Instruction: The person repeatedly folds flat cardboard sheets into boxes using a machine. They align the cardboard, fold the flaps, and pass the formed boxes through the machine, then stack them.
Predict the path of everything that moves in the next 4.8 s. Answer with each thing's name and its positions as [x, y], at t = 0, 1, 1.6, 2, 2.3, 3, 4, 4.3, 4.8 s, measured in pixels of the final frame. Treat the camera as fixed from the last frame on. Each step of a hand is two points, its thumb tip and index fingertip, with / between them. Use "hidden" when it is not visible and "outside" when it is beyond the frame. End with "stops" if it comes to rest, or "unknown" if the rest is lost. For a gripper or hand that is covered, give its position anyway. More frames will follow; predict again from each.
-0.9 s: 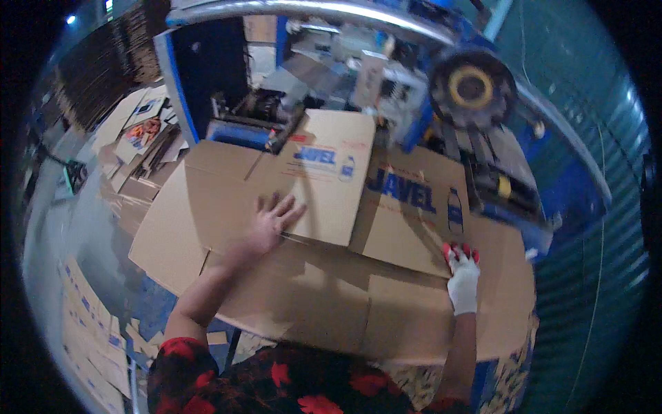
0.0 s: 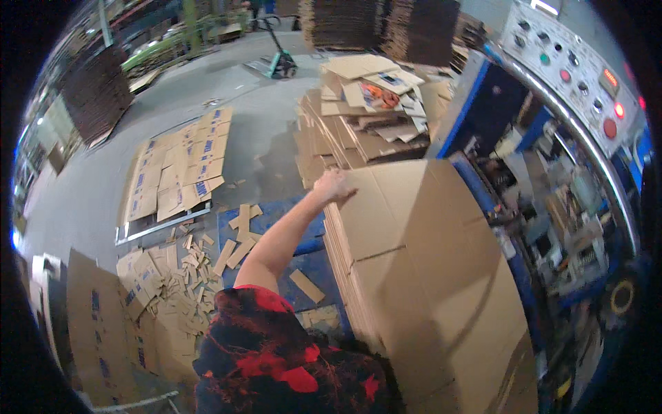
JAVEL printed cardboard sheet: [445, 295] [453, 367] [438, 334] [436, 337] [449, 343] [521, 305] hidden hidden hidden
JAVEL printed cardboard sheet: hidden hidden [397, 213] [397, 213] [397, 213] [397, 213] [440, 321] [454, 367] [433, 331]
left hand: [355, 191]/[341, 176] [337, 144]/[346, 138] [362, 304]/[395, 307] [362, 309]/[391, 319] [381, 303]/[410, 307] [475, 280]/[496, 277] [346, 190]/[336, 175] [346, 181]/[344, 167] [334, 197]/[328, 191]
right hand: outside outside outside outside outside [513, 385]/[520, 374] outside outside outside

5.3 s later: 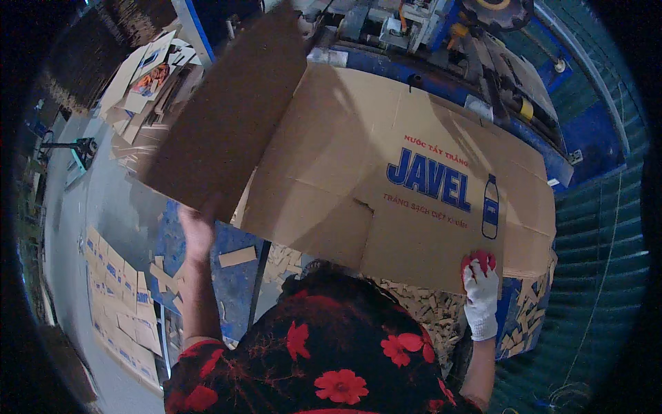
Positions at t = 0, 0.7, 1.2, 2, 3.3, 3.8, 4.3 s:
JAVEL printed cardboard sheet: [357, 171] [382, 149] [401, 67] hidden hidden hidden hidden
JAVEL printed cardboard sheet: [530, 207] [530, 207] [530, 207] [329, 164] [370, 176] [389, 124] [398, 54]
left hand: [225, 199]/[224, 182] [288, 194]/[305, 168] [333, 104]/[346, 83] [168, 177]/[155, 178] [277, 232]/[302, 209] [301, 159]/[312, 132] [340, 71]/[347, 53]
right hand: [471, 284]/[469, 268] [465, 239]/[465, 228] [474, 151]/[470, 136] [513, 270]/[535, 276] [453, 266]/[451, 263] [456, 206]/[454, 196] [477, 119]/[471, 99]

